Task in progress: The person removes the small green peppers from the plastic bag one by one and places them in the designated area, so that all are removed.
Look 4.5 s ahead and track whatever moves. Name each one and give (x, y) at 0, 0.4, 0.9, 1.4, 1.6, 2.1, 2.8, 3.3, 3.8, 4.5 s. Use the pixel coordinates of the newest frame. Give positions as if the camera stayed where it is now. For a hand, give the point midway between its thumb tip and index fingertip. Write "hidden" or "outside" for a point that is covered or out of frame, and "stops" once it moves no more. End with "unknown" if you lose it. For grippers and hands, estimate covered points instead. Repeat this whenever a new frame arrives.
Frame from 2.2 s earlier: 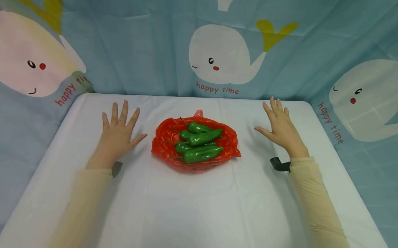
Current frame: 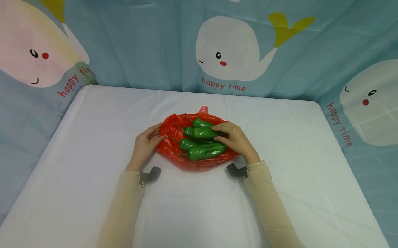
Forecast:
small green pepper: (207, 134) (208, 132) (207, 128) (209, 126) (212, 123) (217, 117) (236, 111) (248, 113) (249, 119) (248, 125)
right hand: (209, 135) (209, 134) (210, 132) (212, 129) (215, 127) (221, 122) (239, 115) (250, 115) (250, 121) (249, 123)

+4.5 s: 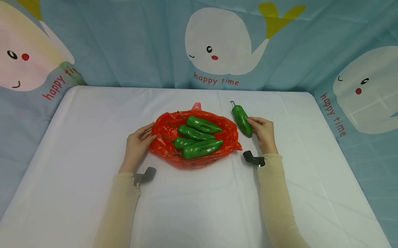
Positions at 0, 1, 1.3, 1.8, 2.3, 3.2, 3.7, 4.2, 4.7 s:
right hand: (244, 119) (246, 124) (245, 123) (246, 122) (247, 121) (223, 127) (209, 141) (203, 146) (200, 148)

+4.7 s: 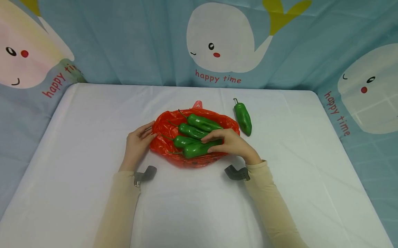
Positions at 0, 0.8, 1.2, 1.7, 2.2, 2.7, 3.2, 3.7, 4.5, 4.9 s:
small green pepper: (203, 149) (202, 147) (202, 145) (202, 141) (204, 136) (204, 131) (206, 126) (208, 123) (212, 119) (215, 116)
right hand: (200, 148) (199, 147) (199, 147) (200, 143) (203, 137) (206, 133) (209, 129) (211, 127) (215, 123) (218, 120)

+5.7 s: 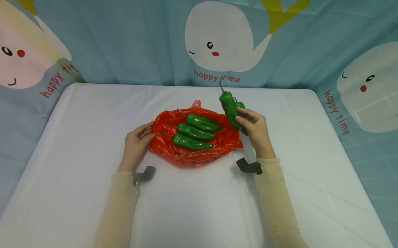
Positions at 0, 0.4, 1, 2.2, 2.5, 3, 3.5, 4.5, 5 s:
small green pepper: (231, 110) (242, 108) (255, 105) (259, 114) (258, 116) (255, 117) (251, 115) stops
right hand: (233, 112) (244, 108) (257, 106) (259, 113) (258, 114) (256, 115) (256, 117) (253, 112) (239, 112)

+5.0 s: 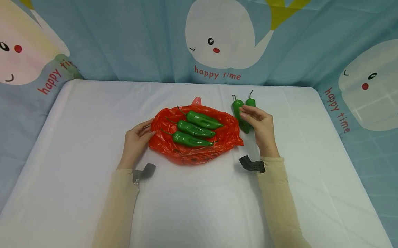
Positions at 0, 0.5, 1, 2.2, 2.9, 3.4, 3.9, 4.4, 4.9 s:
right hand: (239, 110) (225, 114) (205, 126) (190, 138) (189, 140) stops

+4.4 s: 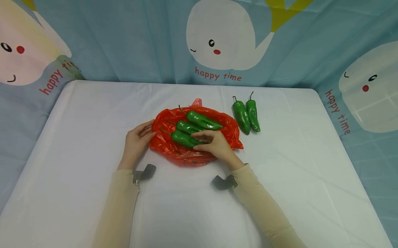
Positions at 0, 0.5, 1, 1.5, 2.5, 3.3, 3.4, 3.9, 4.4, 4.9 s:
small green pepper: (188, 141) (188, 140) (189, 138) (189, 134) (194, 129) (202, 123) (202, 121) (208, 119) (216, 115) (229, 112)
right hand: (189, 142) (189, 142) (190, 140) (191, 138) (197, 132) (205, 126) (206, 125) (211, 123) (218, 119) (231, 113)

